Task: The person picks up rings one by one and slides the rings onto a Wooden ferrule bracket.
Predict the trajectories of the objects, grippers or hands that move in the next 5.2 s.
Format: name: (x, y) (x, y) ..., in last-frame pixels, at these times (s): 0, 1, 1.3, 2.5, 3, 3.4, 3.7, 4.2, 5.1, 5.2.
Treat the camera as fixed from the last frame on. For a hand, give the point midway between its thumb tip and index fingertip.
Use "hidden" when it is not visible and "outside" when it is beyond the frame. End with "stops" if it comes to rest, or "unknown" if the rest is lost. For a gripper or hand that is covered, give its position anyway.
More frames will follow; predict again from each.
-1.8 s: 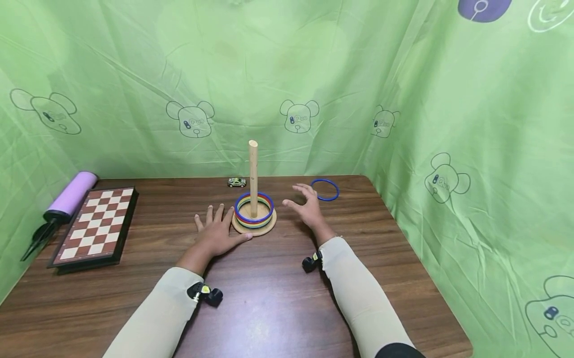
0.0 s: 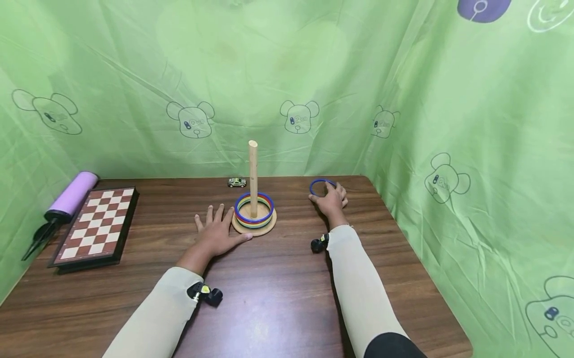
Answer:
blue plastic ring: (324, 190) (315, 189) (312, 187) (293, 162) (287, 148) (277, 145) (268, 146) (259, 170) (255, 198) (256, 200)
right hand: (317, 188) (311, 188) (307, 187) (288, 162) (282, 149) (272, 146) (263, 148) (255, 171) (252, 202) (252, 203)

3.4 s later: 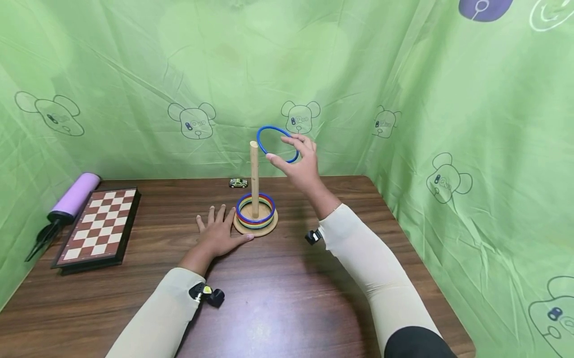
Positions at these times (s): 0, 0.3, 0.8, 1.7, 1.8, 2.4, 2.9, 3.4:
blue plastic ring: (278, 145) (269, 147) (260, 171) (257, 199) (257, 201) (256, 204) stops
right hand: (273, 146) (264, 149) (257, 172) (253, 203) (253, 203) stops

